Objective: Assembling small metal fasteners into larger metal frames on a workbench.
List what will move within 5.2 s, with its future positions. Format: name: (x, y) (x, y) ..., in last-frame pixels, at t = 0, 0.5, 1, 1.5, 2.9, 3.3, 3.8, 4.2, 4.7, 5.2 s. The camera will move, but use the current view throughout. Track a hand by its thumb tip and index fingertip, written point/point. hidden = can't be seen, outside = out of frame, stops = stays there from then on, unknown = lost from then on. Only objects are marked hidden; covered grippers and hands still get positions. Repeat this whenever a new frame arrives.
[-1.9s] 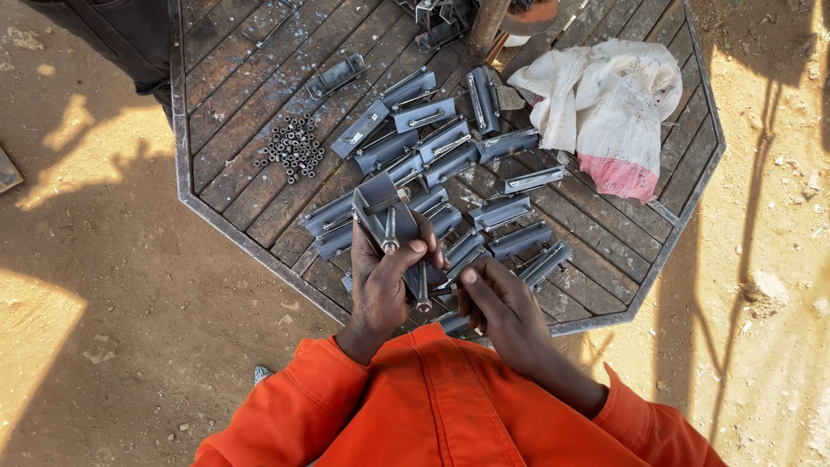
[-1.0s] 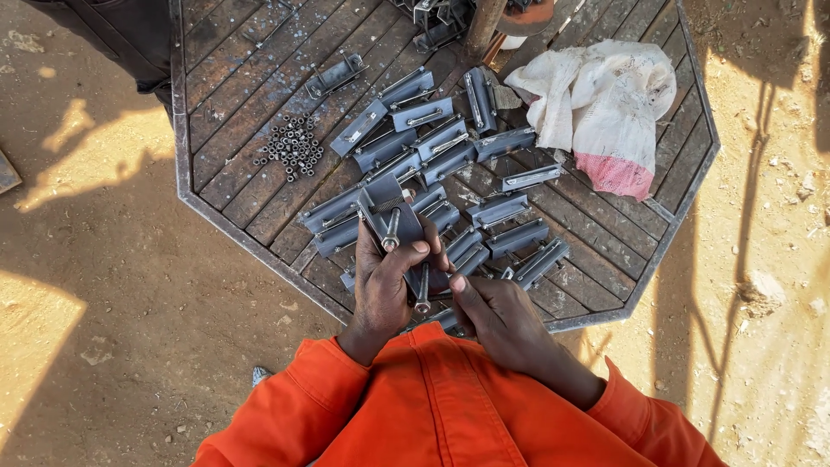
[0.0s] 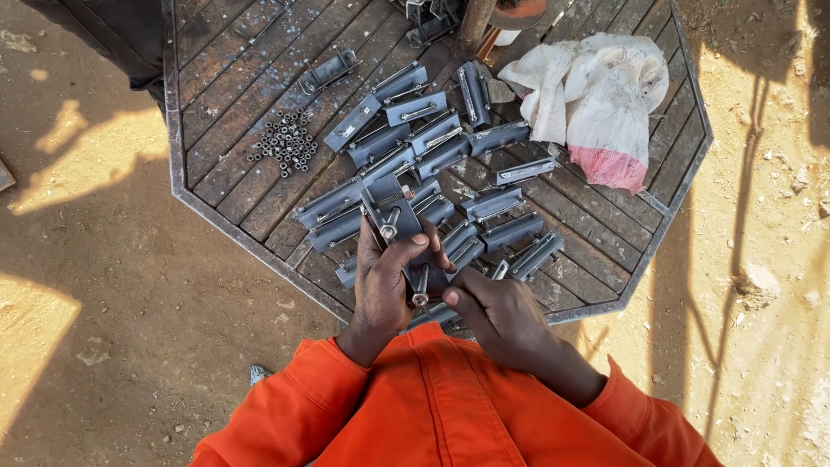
grey metal bracket with bolts: (405, 241) (410, 241) (407, 230) (409, 230) (405, 242) (404, 245) (402, 240) (410, 220) (401, 220) (402, 235)
left hand: (422, 241)/(411, 216) (425, 235)/(418, 200) (423, 229)/(417, 193) (425, 229)/(422, 200) (423, 254)/(407, 199) (419, 243)/(404, 206) (384, 218)/(389, 192) (402, 203)/(396, 187) (389, 204)/(383, 189) (384, 208)/(394, 198)
right hand: (452, 289)/(453, 302) (457, 276)/(464, 306) (453, 280)/(455, 284) (458, 270)/(471, 306) (452, 289)/(468, 319) (458, 280)/(468, 319) (431, 309)/(451, 265) (442, 274)/(459, 247) (445, 272)/(446, 243) (442, 275)/(444, 255)

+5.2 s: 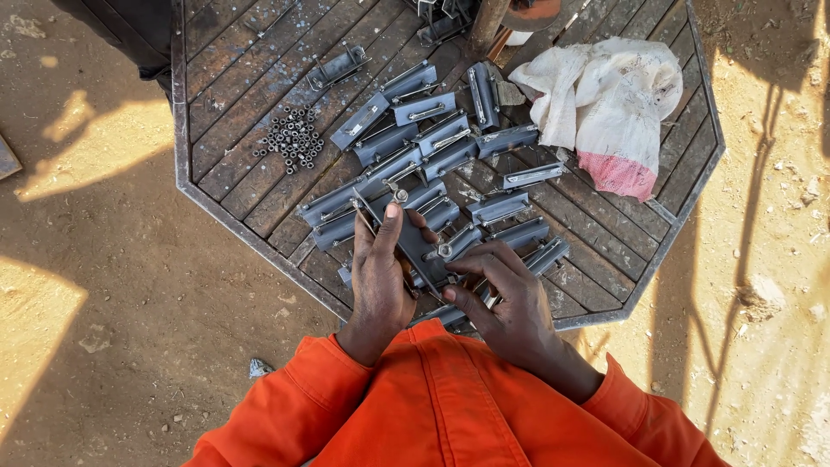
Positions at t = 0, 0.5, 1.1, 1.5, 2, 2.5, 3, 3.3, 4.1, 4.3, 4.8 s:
grey metal bracket with bolts: (406, 243) (413, 254) (445, 261) (493, 267) (589, 231) (593, 225) stops
grey metal bracket with bolts: (533, 176) (533, 176) (533, 176) (533, 176) (533, 176) (533, 176) (525, 178) (530, 179) (425, 226) (351, 246) (259, 286)
left hand: (388, 211)/(399, 201) (397, 227)/(407, 214) (438, 244)/(453, 216) (502, 258)/(500, 223) (525, 276)/(536, 260) (503, 275)/(510, 263) (492, 269)/(501, 263) (473, 265)/(485, 258) (441, 223)/(410, 224) (369, 221)/(357, 238) (271, 268)/(273, 278)
right hand: (445, 282)/(448, 261) (440, 313)/(455, 258) (474, 301)/(457, 309) (517, 291)/(509, 302) (602, 241)/(608, 258) (618, 242)/(617, 241) (537, 188)/(526, 164) (528, 186)/(535, 179) (432, 244)/(437, 255) (377, 254)/(367, 265) (287, 124)/(295, 113)

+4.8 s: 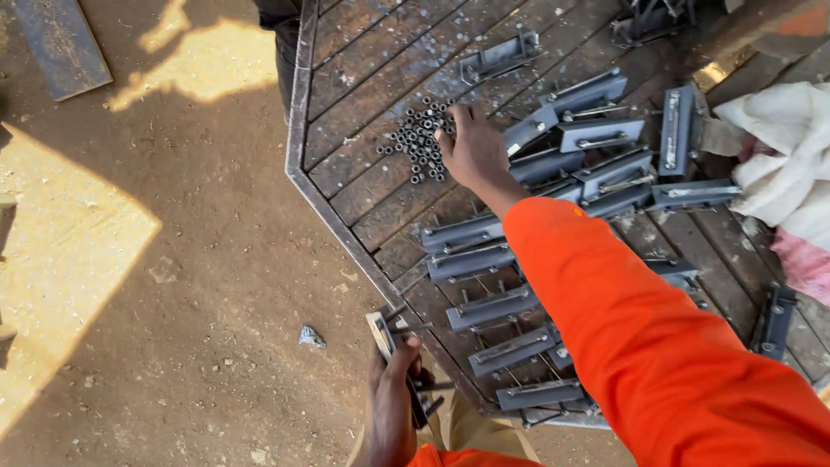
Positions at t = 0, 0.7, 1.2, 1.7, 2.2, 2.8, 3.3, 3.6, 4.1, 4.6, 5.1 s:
grey metal bracket with bolts: (401, 367) (376, 341) (394, 272) (393, 240) (412, 288) (610, 419) outside outside outside outside outside
handful of small steel nuts: hidden hidden hidden (465, 123) (490, 213) (670, 390) hidden hidden hidden (754, 447) (735, 436)
left hand: (415, 341)/(413, 353) (393, 320)/(395, 334) (404, 244)/(412, 248) (396, 212)/(408, 225) (424, 266)/(425, 270) (611, 345)/(624, 337) (730, 436)/(706, 425) (732, 435)/(709, 426) (727, 425)/(656, 353) (728, 433)/(709, 438) (746, 445)/(694, 415)
right hand: (438, 130)/(450, 115) (421, 128)/(435, 120) (419, 134)/(436, 139) (478, 100)/(460, 119) (491, 186)/(470, 175) (671, 381)/(640, 333) (766, 457)/(730, 420) (787, 434)/(740, 421) (784, 442)/(733, 417) outside/(749, 432) (757, 417)/outside

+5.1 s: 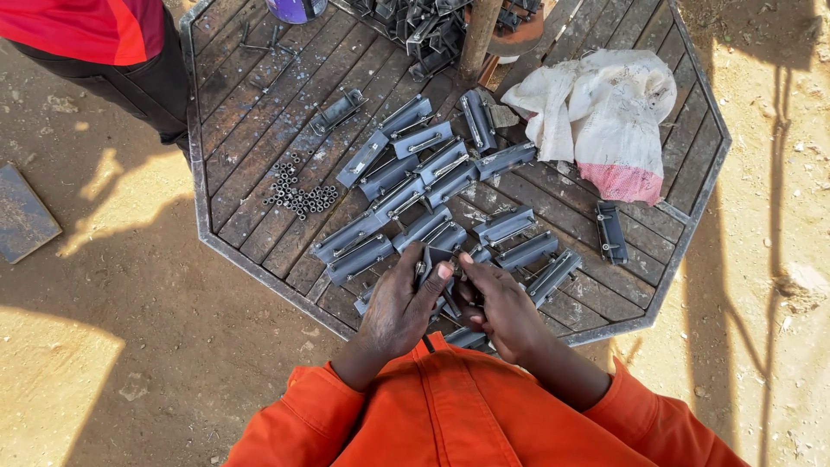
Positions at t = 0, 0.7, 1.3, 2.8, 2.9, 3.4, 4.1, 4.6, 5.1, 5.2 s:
grey metal bracket with bolts: (434, 288) (430, 291) (427, 284) (401, 280) (401, 279) (403, 260) (413, 262) (405, 256) stops
handful of small steel nuts: (460, 270) (456, 270) hidden (469, 291) (466, 288) (460, 260) (459, 258) hidden hidden hidden
left hand: (444, 263)/(442, 270) (431, 262)/(442, 269) (433, 256)/(437, 266) (376, 239)/(392, 229) (381, 247)/(387, 239) (427, 250)/(395, 224) (438, 255)/(409, 228) (427, 247)/(394, 225) (435, 251)/(404, 227) (431, 250)/(401, 227)
right hand: (465, 252)/(468, 296) (455, 267)/(451, 282) (450, 257)/(445, 281) (461, 269)/(442, 263) (463, 265)/(445, 262) (454, 261)/(445, 245) (456, 237)/(477, 283) (466, 227)/(453, 276) (453, 240)/(442, 274) (456, 236)/(436, 278)

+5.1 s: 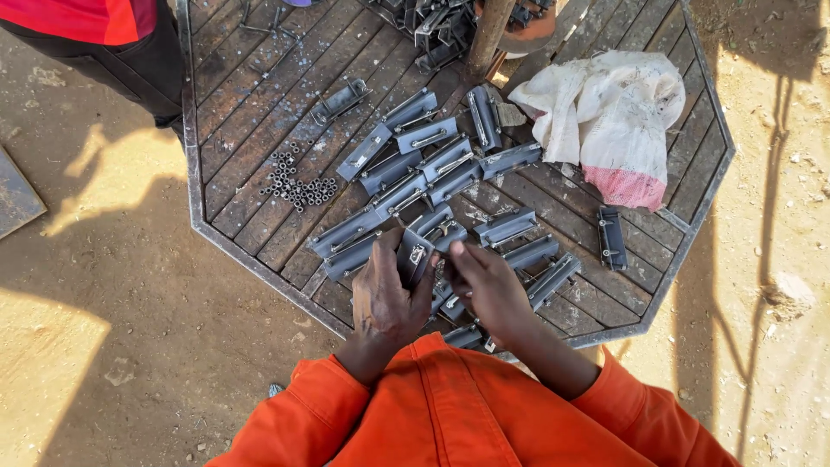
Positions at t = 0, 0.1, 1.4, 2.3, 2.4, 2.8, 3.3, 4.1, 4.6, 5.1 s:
grey metal bracket with bolts: (414, 263) (411, 263) (415, 285) (385, 289) (382, 289) (381, 287) (376, 278) (383, 273) (384, 273) (389, 281)
handful of small steel nuts: hidden hidden (458, 277) (461, 296) (461, 298) (463, 307) hidden hidden hidden hidden
left hand: (441, 256)/(409, 230) (437, 256)/(407, 231) (436, 278)/(409, 249) (394, 254)/(378, 251) (389, 254)/(373, 254) (386, 257)/(368, 261) (389, 251)/(358, 249) (410, 249)/(373, 242) (408, 253)/(375, 244) (416, 258)/(378, 249)
right hand: (459, 246)/(445, 279) (462, 241)/(439, 284) (456, 252)/(480, 299) (450, 298)/(424, 286) (452, 299)/(427, 288) (447, 307)/(430, 292) (443, 298)/(437, 299) (435, 291)/(437, 308) (437, 286)/(441, 313) (438, 331)/(441, 309)

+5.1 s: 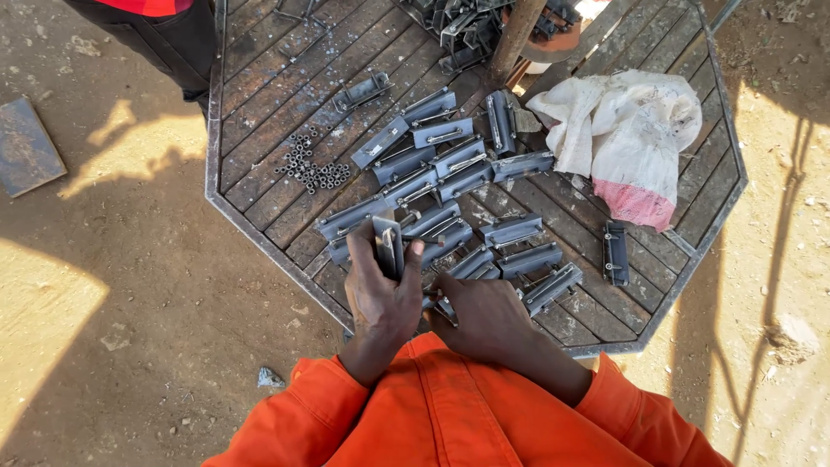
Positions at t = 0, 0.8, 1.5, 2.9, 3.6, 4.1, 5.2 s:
grey metal bracket with bolts: (390, 257) (389, 262) (413, 282) (395, 288) (400, 279) (396, 283) (399, 292)
left hand: (419, 238)/(383, 225) (415, 247)/(383, 235) (442, 267)/(409, 257) (361, 253)/(387, 237) (384, 255)/(398, 232) (381, 249)/(398, 234) (382, 243)/(396, 246)
right hand: (433, 316)/(438, 296) (439, 276)/(437, 329) (469, 288)/(472, 327) (448, 323)/(433, 311) (438, 320)/(425, 336) (439, 316)/(430, 326) (432, 328)/(432, 321)

